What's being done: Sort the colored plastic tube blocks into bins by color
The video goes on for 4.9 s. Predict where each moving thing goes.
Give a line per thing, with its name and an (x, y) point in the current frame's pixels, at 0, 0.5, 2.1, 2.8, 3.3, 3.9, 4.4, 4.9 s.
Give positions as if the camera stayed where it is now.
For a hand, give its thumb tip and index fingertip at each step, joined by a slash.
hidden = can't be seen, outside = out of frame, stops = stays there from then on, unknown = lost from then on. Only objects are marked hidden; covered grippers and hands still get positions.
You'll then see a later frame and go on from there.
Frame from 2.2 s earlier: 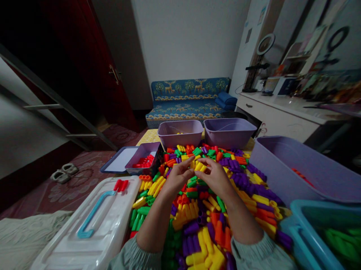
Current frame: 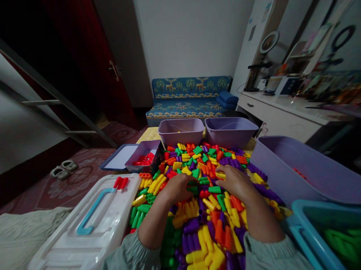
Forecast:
green tube block: (195, 174) (197, 172) (296, 163) hidden hidden hidden hidden hidden
red tube block: hidden hidden hidden hidden hidden hidden (192, 178) (190, 167)
red tube block: hidden hidden hidden hidden hidden (202, 177) (201, 171) (203, 158)
left hand: (192, 195)/(199, 183) (200, 183)/(199, 173) (195, 169)/(193, 164) (197, 170)/(194, 164) (187, 173)/(188, 164) (185, 190)/(191, 188) (192, 175)/(192, 181) (186, 163)/(189, 165)
right hand: (218, 181)/(216, 172) (204, 181)/(197, 163) (280, 155)/(288, 146) unknown

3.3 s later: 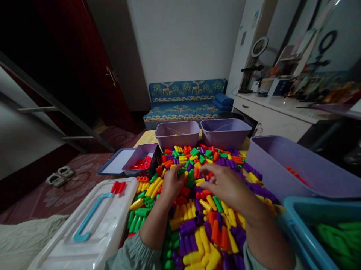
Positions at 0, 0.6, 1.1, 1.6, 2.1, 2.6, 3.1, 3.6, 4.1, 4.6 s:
red tube block: hidden hidden (188, 179) (186, 169) (146, 157) hidden hidden hidden hidden hidden
red tube block: hidden (199, 178) (197, 173) (198, 159) (194, 174) (195, 173) hidden hidden hidden hidden
green tube block: hidden hidden hidden hidden hidden hidden hidden (191, 182) (190, 179) (190, 170)
left hand: (184, 175)/(185, 166) (183, 191)/(188, 190) (189, 177)/(189, 183) (182, 165)/(185, 167) (146, 159)/(145, 156) (173, 162)/(174, 158) (178, 192)/(181, 181) (188, 188)/(192, 180) (186, 189)/(188, 181) (194, 178)/(190, 171)
right hand: (206, 181)/(201, 172) (197, 180)/(195, 179) (198, 171)/(196, 168) (203, 161)/(203, 157) (197, 170)/(195, 168) (199, 172)/(195, 167) (203, 174)/(200, 167) (200, 188)/(194, 180) (196, 184)/(192, 176) (189, 178)/(188, 166)

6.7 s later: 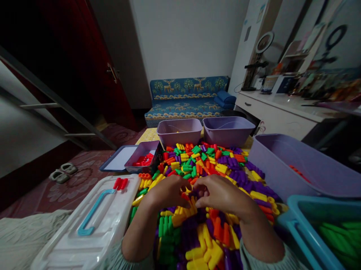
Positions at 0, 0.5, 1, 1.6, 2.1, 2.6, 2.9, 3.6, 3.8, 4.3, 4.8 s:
purple tube block: hidden hidden hidden (198, 188) (195, 170) (196, 166) (194, 175) (217, 125) hidden hidden hidden
pile of colored tube blocks: (204, 201) (204, 201) (204, 201) (204, 201) (204, 201) (204, 201) (204, 201) (204, 201) (204, 201) (204, 201) (201, 209)
left hand: (189, 204)/(192, 192) (192, 204)/(192, 187) (183, 189)/(185, 184) (173, 203)/(179, 198) (182, 169)/(184, 166) (188, 173)/(188, 163) (183, 170)/(185, 165) (206, 121)/(210, 124) (208, 122)/(209, 123) (212, 161)/(209, 151) outside
right hand: (199, 203)/(195, 194) (197, 200)/(192, 187) (206, 190)/(196, 182) (202, 192)/(195, 186) (193, 174)/(195, 170) (193, 171)/(192, 164) (191, 180)/(189, 176) (212, 130)/(215, 128) (213, 126)/(219, 122) (199, 153)/(201, 144) outside

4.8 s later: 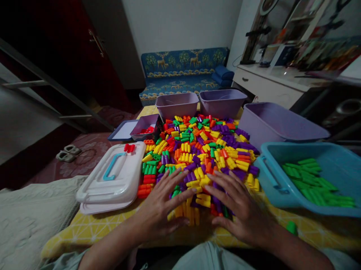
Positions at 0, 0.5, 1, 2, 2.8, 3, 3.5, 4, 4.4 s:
pile of colored tube blocks: (197, 160) (198, 155) (198, 151) (199, 151) (200, 144) (200, 141) (198, 139) stops
left hand: (186, 217)/(196, 189) (199, 210)/(201, 175) (195, 156)/(193, 142) (185, 207)/(194, 195) (194, 143)/(198, 130) (192, 133)/(193, 124) (197, 135)/(200, 131) (196, 140)/(198, 134) (194, 138)/(196, 133)
right hand: (215, 213)/(206, 187) (205, 200)/(195, 185) (199, 147)/(195, 140) (211, 196)/(199, 180) (200, 133)/(197, 125) (206, 126)/(206, 119) (207, 139)/(208, 128) (202, 139)/(200, 130) (200, 135)/(198, 133)

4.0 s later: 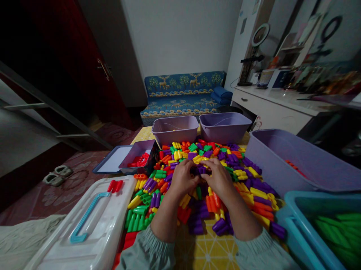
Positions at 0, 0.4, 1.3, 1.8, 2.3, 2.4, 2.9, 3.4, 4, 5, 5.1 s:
purple tube block: (200, 170) (198, 168) (193, 161) (196, 165) (196, 161) (196, 162) (201, 159) (197, 166) (197, 167) (195, 169) (195, 169)
left hand: (197, 176)/(198, 167) (193, 173)/(196, 166) (191, 166)/(192, 160) (193, 166)/(196, 160) (192, 164)/(193, 157) (192, 164)/(193, 157) (189, 162)/(190, 155) (183, 164)/(187, 161) (188, 163)/(194, 159) (188, 162)/(192, 155) (190, 160)/(191, 154)
right hand: (204, 174)/(201, 162) (201, 170)/(199, 166) (208, 187)/(202, 182) (198, 172)/(197, 159) (198, 163)/(199, 158) (199, 163)/(200, 157) (202, 160)/(204, 157) (196, 169)/(195, 165) (197, 169)/(196, 160) (195, 176)/(190, 171) (194, 175)/(190, 171)

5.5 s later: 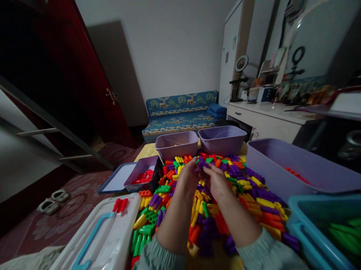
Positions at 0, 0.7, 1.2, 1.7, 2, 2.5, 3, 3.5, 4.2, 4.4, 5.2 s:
yellow tube block: hidden hidden (208, 177) (203, 180) (200, 177) (200, 172) (203, 174) (204, 171) (187, 160) (181, 131) hidden
left hand: (199, 156)/(200, 156) (197, 183)/(197, 169) (198, 182)/(199, 174) (200, 185)/(201, 176) (198, 181)/(200, 173) (198, 178)/(198, 169) (197, 171)/(197, 172) (198, 171)/(200, 168) (191, 164)/(187, 172) (178, 134)/(178, 134) (204, 190)/(206, 186)
right hand: (201, 162)/(203, 160) (211, 168)/(209, 165) (214, 184)/(205, 170) (209, 182)/(200, 177) (205, 180)/(198, 177) (201, 174)/(197, 172) (201, 176)/(197, 169) (200, 170)/(201, 166) (186, 169)/(183, 163) (184, 142)/(187, 133) (213, 195)/(207, 186)

